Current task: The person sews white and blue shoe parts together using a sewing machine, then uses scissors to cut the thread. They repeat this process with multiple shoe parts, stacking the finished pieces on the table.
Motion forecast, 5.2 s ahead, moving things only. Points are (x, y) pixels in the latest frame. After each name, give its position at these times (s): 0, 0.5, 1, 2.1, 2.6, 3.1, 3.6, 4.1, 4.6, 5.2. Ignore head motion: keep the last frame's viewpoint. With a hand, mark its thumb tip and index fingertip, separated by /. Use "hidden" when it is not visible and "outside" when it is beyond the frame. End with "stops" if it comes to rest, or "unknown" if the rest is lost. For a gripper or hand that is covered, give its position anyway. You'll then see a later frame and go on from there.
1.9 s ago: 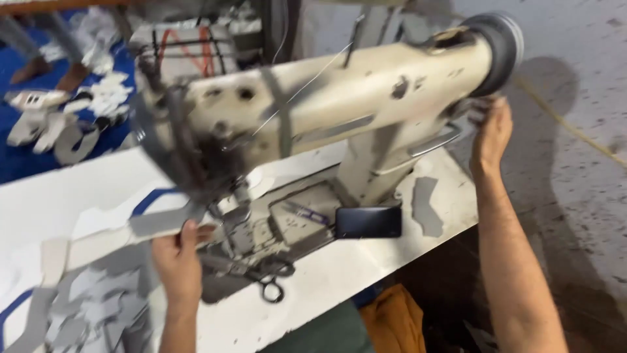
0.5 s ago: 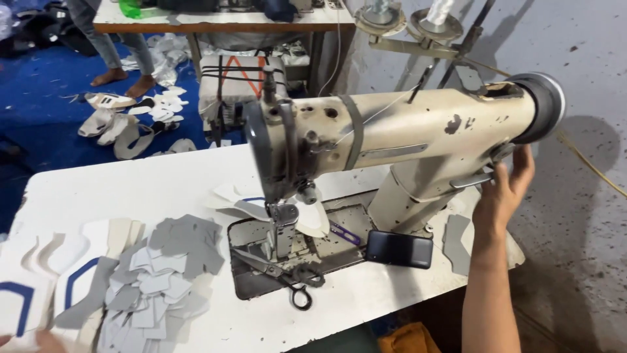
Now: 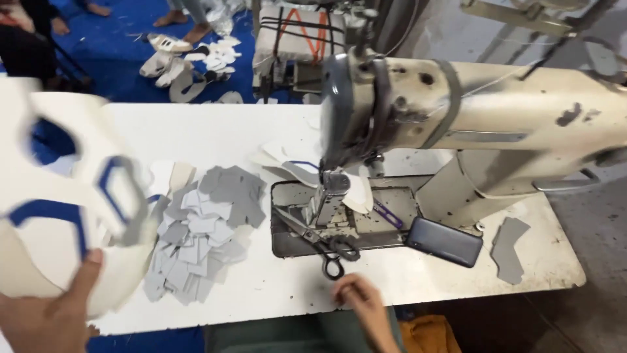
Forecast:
white and blue shoe upper: (71, 201) (319, 265) (322, 255) (316, 250) (315, 249) (315, 255) (320, 263) (322, 264) (319, 259) (310, 233)
gray shoe patch: hidden hidden hidden (281, 262) (282, 262) (290, 266) (293, 275) (299, 278) (294, 264) (288, 228)
left hand: (104, 254)/(57, 239) (305, 290)/(305, 280) (244, 208)/(242, 191) (289, 277)/(283, 269) (290, 277)/(281, 269) (284, 282)/(277, 268) (294, 286)/(294, 272) (288, 257)/(292, 256) (315, 228)/(307, 228) (314, 197)/(317, 200)
right hand: (354, 280)/(349, 282) (372, 277)/(378, 259) (319, 282)/(324, 263) (317, 266)/(314, 256) (307, 280)/(309, 258) (312, 286)/(314, 261) (318, 299)/(321, 263) (321, 300)/(328, 264) (334, 273)/(327, 272) (329, 230)/(322, 244)

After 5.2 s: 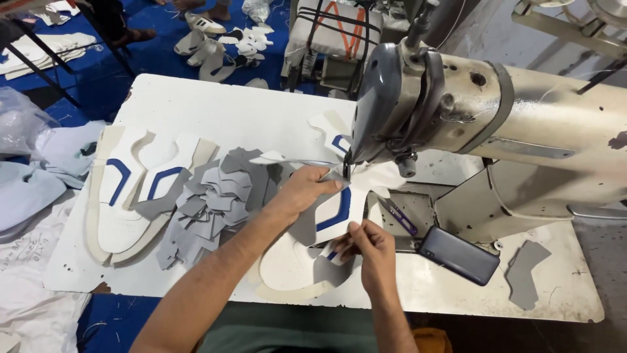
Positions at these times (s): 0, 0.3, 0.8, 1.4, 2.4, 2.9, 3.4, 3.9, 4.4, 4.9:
white and blue shoe upper: (328, 145) (328, 145) (328, 145) (308, 127) (280, 50) hidden hidden hidden hidden hidden
white and blue shoe upper: (331, 224) (357, 217) (367, 213) (368, 206) (382, 210) (370, 212) (362, 209) (366, 199) (355, 194) (344, 195)
gray shoe patch: (310, 216) (344, 212) (346, 206) (346, 197) (342, 192) (337, 195) (344, 199) (350, 188) (347, 181) (343, 179)
black-handled scissors: hidden hidden (297, 202) (327, 239) (335, 236) stops
left hand: (341, 188)/(343, 192) (351, 185)/(344, 182) (340, 191)/(340, 176) (303, 147)/(304, 149) (358, 207)/(342, 180) (355, 207)/(343, 191) (346, 188)/(336, 177) (341, 178)/(343, 166) (342, 165)/(338, 161) (338, 178)/(331, 155)
right hand: (354, 223)/(344, 237) (382, 203)/(377, 214) (378, 275)/(385, 268) (339, 275)/(341, 268) (416, 234)/(411, 219) (418, 218)/(435, 199) (367, 222)/(370, 221) (373, 206)/(376, 211) (361, 196)/(367, 206) (353, 198)/(353, 205)

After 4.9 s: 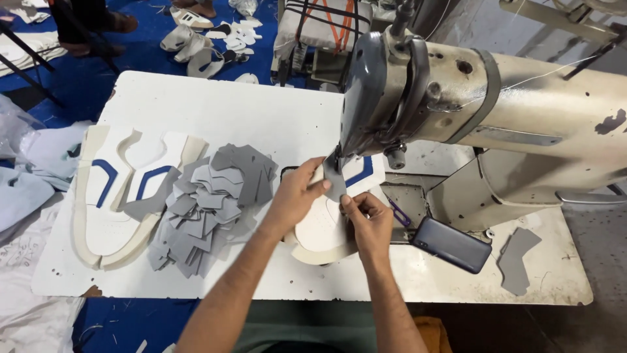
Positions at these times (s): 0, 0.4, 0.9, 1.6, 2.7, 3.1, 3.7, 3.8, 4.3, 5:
white and blue shoe upper: (335, 196) (329, 188) (329, 183) (347, 171) (331, 165) (335, 171) (335, 178) (335, 179) (337, 182) (344, 181)
gray shoe patch: (334, 180) (329, 167) (331, 147) (315, 152) (296, 155) (303, 161) (300, 163) (298, 161) (301, 159) (303, 155)
left hand: (329, 180)/(321, 157) (326, 167)/(328, 150) (325, 156)/(321, 136) (327, 176)/(312, 155) (312, 167)/(312, 167) (300, 240)/(304, 226) (313, 244)/(320, 240) stops
right hand: (344, 200)/(344, 207) (340, 185)/(337, 194) (362, 240)/(370, 220) (366, 212)/(380, 189) (359, 203)/(374, 167) (364, 200)/(380, 174) (379, 201)/(383, 185) (394, 201)/(383, 188) (406, 185)/(394, 195) (398, 185)/(413, 169)

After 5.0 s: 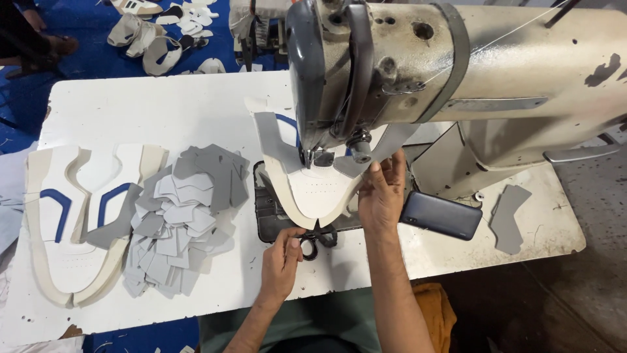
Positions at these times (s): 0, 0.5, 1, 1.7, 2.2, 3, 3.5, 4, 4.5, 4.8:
white and blue shoe upper: (318, 169) (317, 169) (318, 167) (294, 159) (273, 152) (288, 138) stops
white and blue shoe upper: (83, 218) (83, 218) (83, 218) (83, 218) (83, 218) (78, 194) (54, 196) (34, 217) (317, 246) (322, 235)
gray shoe patch: (273, 145) (273, 145) (280, 147) (280, 170) (266, 162) hidden hidden hidden hidden hidden
left hand: (297, 237)/(302, 234) (296, 237)/(303, 234) (293, 235)/(304, 234) (299, 174)/(300, 169) (289, 163)/(294, 162) (86, 217)/(30, 226) (61, 214)/(9, 204) (69, 245)/(30, 232) (304, 262)/(300, 236) (263, 227)/(258, 212)
right hand: (376, 165)/(390, 146) (374, 165)/(387, 146) (358, 215)/(378, 184) (361, 198)/(359, 178) (340, 170)/(340, 152) (353, 234)/(351, 223) (320, 268)/(310, 263) (316, 271)/(306, 267) (360, 254)/(381, 229) (325, 253)/(331, 236)

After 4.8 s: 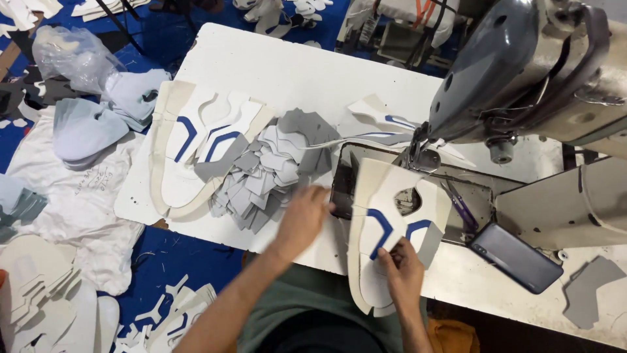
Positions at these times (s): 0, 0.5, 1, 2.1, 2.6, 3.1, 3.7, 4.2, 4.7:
white and blue shoe upper: (394, 233) (394, 236) (397, 232) (389, 228) (400, 225) (402, 224) (401, 224) (391, 224) (387, 221)
bunch of dark gray patches: (309, 135) (314, 152) (308, 145) (287, 192) stops
left hand: (335, 207)/(333, 193) (307, 136)/(326, 118) (297, 158)/(301, 137) (340, 249)/(339, 242) (353, 249)/(348, 243) stops
right hand: (383, 252)/(391, 238) (377, 251)/(384, 241) (376, 252)/(382, 241) (380, 246)/(375, 230) (384, 245)/(385, 226) (385, 245)/(384, 223) (384, 244)/(384, 224) (380, 250)/(376, 229) (378, 248)/(375, 229)

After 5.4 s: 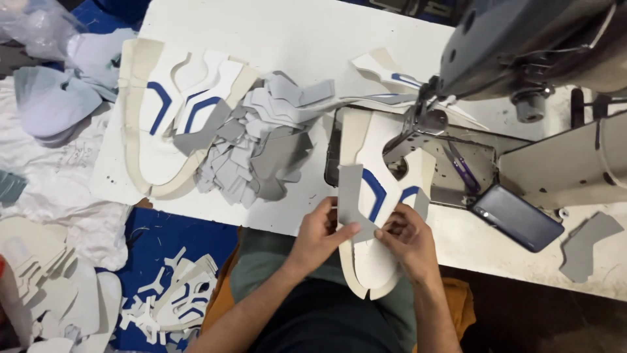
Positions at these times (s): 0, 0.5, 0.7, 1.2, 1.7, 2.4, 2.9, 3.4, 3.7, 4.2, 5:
white and blue shoe upper: (390, 90) (390, 90) (390, 90) (390, 90) (390, 90) (390, 90) (390, 90) (390, 90) (390, 90) (390, 90) (368, 64)
white and blue shoe upper: (382, 198) (386, 212) (385, 215) (386, 217) (396, 202) (378, 160) (375, 143) (401, 168) (441, 177) (446, 163) (443, 162)
gray shoe patch: hidden hidden hidden hidden hidden hidden hidden (477, 70) (477, 70) (477, 70) (396, 65)
gray shoe patch: (351, 204) (354, 215) (354, 218) (356, 219) (369, 209) (351, 127) (352, 110) (382, 157) (425, 167) (422, 149) (420, 149)
black-handled scissors: hidden hidden hidden hidden (354, 139) (354, 139) (354, 139) (354, 139) (354, 139) (355, 140) (374, 200)
left hand: (347, 219)/(346, 205) (357, 228)/(350, 223) (356, 231)/(347, 230) (356, 224)/(347, 226) (373, 189)/(371, 194) (406, 135)/(396, 126) (402, 118)/(400, 107) (412, 127)/(394, 131) (422, 150)/(415, 129) (407, 130)/(412, 111) (343, 98)/(341, 88)
right hand: (373, 235)/(381, 208) (378, 246)/(389, 214) (376, 250)/(390, 215) (380, 251)/(396, 216) (384, 244)/(397, 220) (394, 173)/(391, 185) (393, 150)/(388, 161) (441, 151)/(435, 146) (475, 146)/(472, 138) (395, 226)/(402, 216) (406, 223)/(345, 208)

